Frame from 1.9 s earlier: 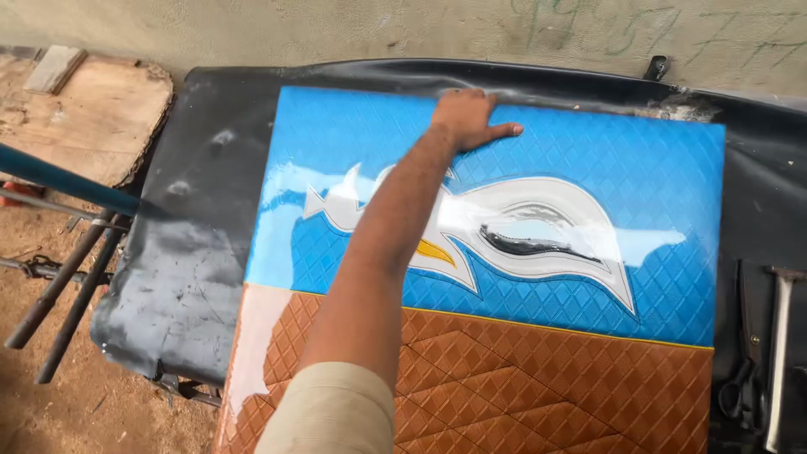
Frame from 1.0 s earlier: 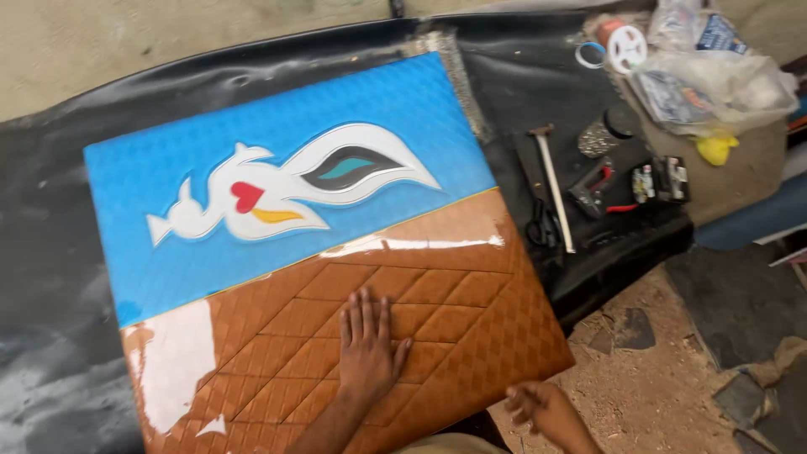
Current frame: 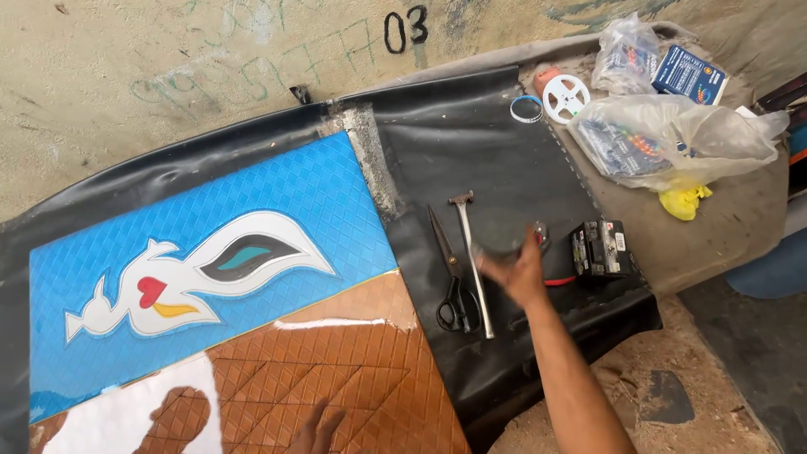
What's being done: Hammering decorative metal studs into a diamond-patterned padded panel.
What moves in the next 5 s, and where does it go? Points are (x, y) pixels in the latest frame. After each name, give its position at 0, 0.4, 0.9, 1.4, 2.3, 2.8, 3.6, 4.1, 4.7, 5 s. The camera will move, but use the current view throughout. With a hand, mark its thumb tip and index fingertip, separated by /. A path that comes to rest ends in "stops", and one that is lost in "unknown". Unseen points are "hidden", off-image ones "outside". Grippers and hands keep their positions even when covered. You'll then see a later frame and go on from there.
clear plastic jar of studs: (502, 256) outside outside (396, 447) (383, 451) (428, 424) (528, 214) (521, 212) stops
round black jar lid: (503, 242) outside outside (283, 427) (292, 297) stops
metal-handled hammer: (474, 265) (474, 265) (474, 265) (474, 265) (474, 265) (474, 265) (474, 265) (467, 264) (501, 247) (402, 373)
handful of metal studs: hidden hidden hidden hidden (364, 447) (380, 435) (393, 394) (399, 403) outside outside
right hand: (479, 261)/(506, 223) outside/(390, 445) outside/(359, 444) outside/(386, 425) outside/(368, 433) outside/(420, 402) (516, 230)/(549, 201) (469, 325)/(474, 310) (509, 284)/(515, 288) (459, 431)/(455, 430)

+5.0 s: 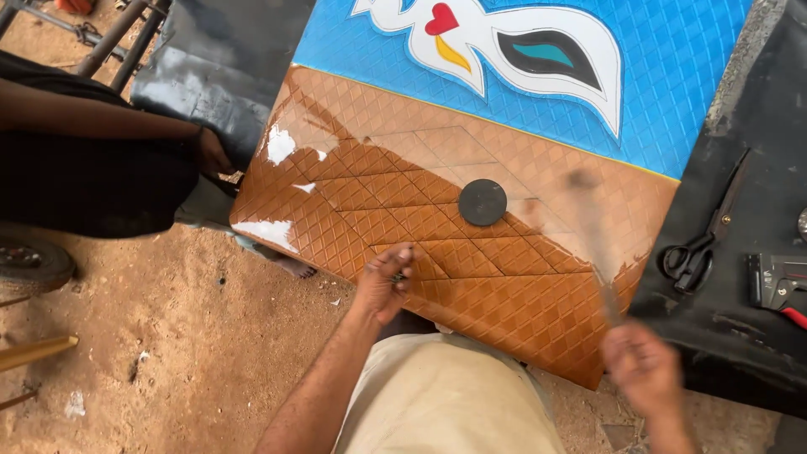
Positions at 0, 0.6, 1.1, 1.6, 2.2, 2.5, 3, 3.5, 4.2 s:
metal-handled hammer: (600, 259) (543, 241) (466, 253) (457, 192) (459, 182) (470, 181) (465, 174) (456, 168) (460, 186)
handful of metal studs: (397, 275) hidden hidden hidden hidden hidden (383, 168) (383, 172) (398, 179)
left hand: (410, 256)/(413, 248) (417, 141)/(418, 145) (447, 122)/(448, 120) (455, 132)/(452, 126) (450, 136)/(449, 133) (432, 137)/(429, 131) (393, 143)/(398, 156) (398, 151)/(397, 159) (416, 161)/(419, 164)
right hand: (615, 336)/(603, 331) (535, 295)/(532, 283) (465, 305)/(458, 296) (438, 248)/(459, 231) (449, 237)/(473, 211) (459, 239)/(474, 217) (448, 237)/(475, 215) (447, 235)/(469, 209) (460, 240)/(479, 219)

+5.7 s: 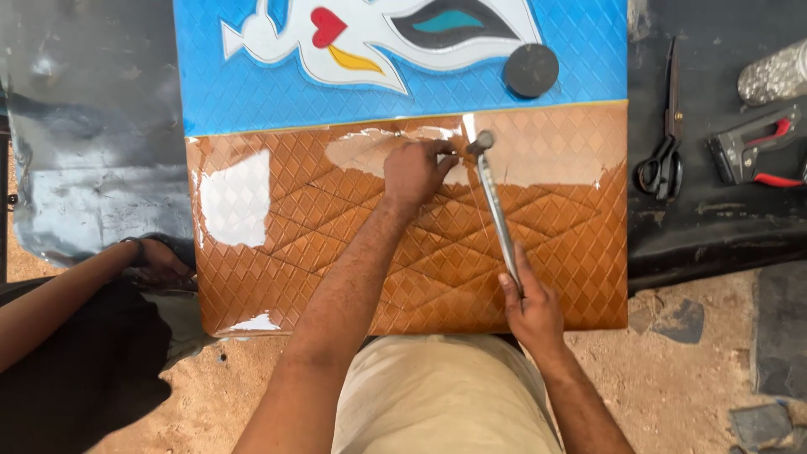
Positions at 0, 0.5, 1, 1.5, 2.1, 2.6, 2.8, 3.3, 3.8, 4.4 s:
metal-handled hammer: (499, 217) (485, 214) (488, 218) (520, 205) (485, 218) (583, 220) (578, 254) (569, 249) (529, 247) (551, 250)
handful of metal studs: hidden hidden hidden (398, 214) (393, 217) hidden hidden hidden hidden (445, 221)
silver stud: hidden hidden hidden hidden hidden (479, 173) (500, 172) (506, 174) stops
left hand: (456, 156)/(452, 151) (457, 159)/(451, 150) (403, 157)/(407, 160) (405, 188)/(412, 184) (404, 191)/(407, 181) (472, 180)/(470, 175) (503, 175)/(499, 171) (504, 178)/(503, 173) (508, 186)/(500, 179) (451, 197)/(460, 193)
right hand: (503, 278)/(518, 242) (495, 269)/(508, 233) (504, 275)/(522, 242) (514, 278)/(537, 247) (504, 273)/(520, 237) (561, 298)/(579, 262) (567, 321)/(579, 287) (568, 316)/(558, 310) (532, 302)/(552, 272) (555, 313)/(573, 283)

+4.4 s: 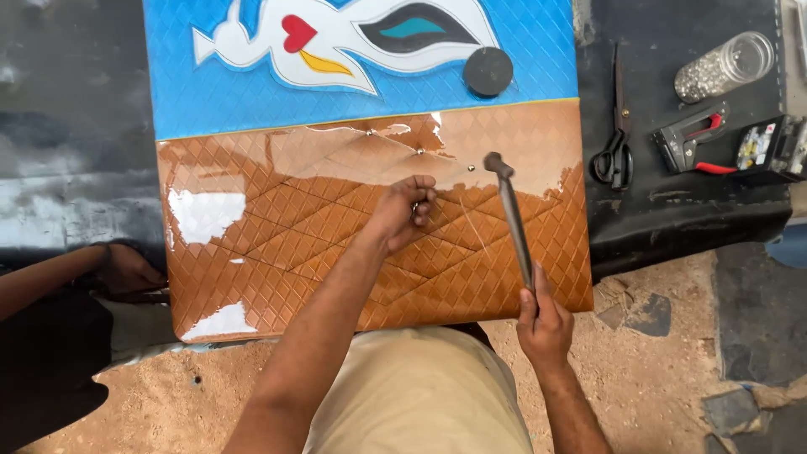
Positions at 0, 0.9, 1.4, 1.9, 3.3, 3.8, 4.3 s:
metal-handled hammer: (514, 230) (520, 223) (540, 219) (581, 271) (572, 246) (558, 239) (551, 260)
silver stud: hidden hidden (449, 177) (522, 189) stops
left hand: (421, 185)/(429, 181) (427, 200)/(429, 195) (445, 183)/(450, 181) (522, 189)/(519, 185) (498, 202)/(506, 194) (484, 223)/(488, 226) (487, 225)/(489, 214)
right hand: (521, 288)/(536, 259) (521, 284)/(537, 256) (535, 286)/(547, 256) (581, 338)/(588, 309) (580, 314)/(577, 290) (564, 309)/(573, 276) (574, 311)/(586, 285)

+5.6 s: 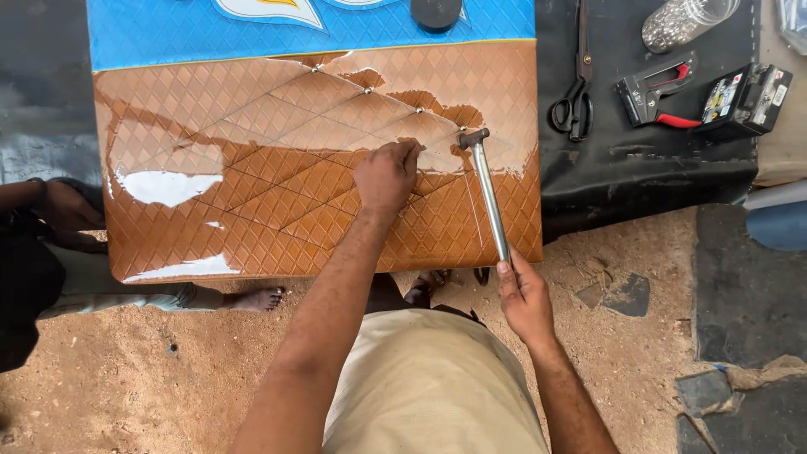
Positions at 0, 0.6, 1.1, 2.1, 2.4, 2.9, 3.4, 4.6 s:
metal-handled hammer: (490, 202) (468, 203) (456, 205) (459, 199) (452, 202) (514, 203) (538, 227) (502, 225)
handful of metal studs: hidden hidden hidden (358, 188) (365, 190) (385, 191) hidden hidden
silver stud: hidden hidden hidden hidden hidden (409, 163) (466, 164) (472, 168)
left hand: (416, 148)/(412, 147) (425, 158)/(420, 151) (426, 157)/(418, 149) (363, 168)/(369, 154) (364, 156)/(377, 155) (398, 165)/(404, 159) (463, 165)/(462, 161) (471, 177)/(464, 165)
right hand: (500, 266)/(503, 241) (476, 271)/(490, 238) (469, 264)/(479, 231) (478, 265)/(480, 278) (473, 263)/(477, 277) (517, 275)/(511, 298) (540, 293)/(531, 315) (511, 288)/(526, 255)

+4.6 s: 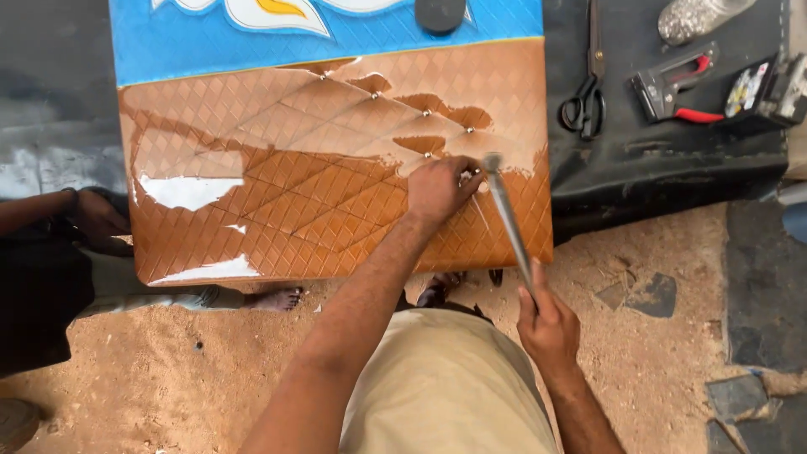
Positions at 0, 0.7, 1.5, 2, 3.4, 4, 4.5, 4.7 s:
metal-handled hammer: (511, 230) (506, 235) (507, 231) (536, 234) (546, 214) (569, 205) (550, 199) (571, 203)
silver stud: hidden hidden hidden (450, 169) (517, 150) stops
left hand: (479, 181)/(471, 168) (432, 169)/(440, 167) (420, 163)/(426, 163) (446, 165)/(454, 159) (517, 155)/(510, 151) (459, 166)/(466, 161) (430, 188)/(438, 195) (420, 204)/(427, 194)
right hand: (520, 293)/(535, 260) (524, 295)/(523, 310) (524, 288)/(531, 307) (538, 297)/(536, 320) (538, 270)/(556, 240) (559, 272)/(557, 275) (558, 264)/(559, 279) (568, 273)/(567, 280)

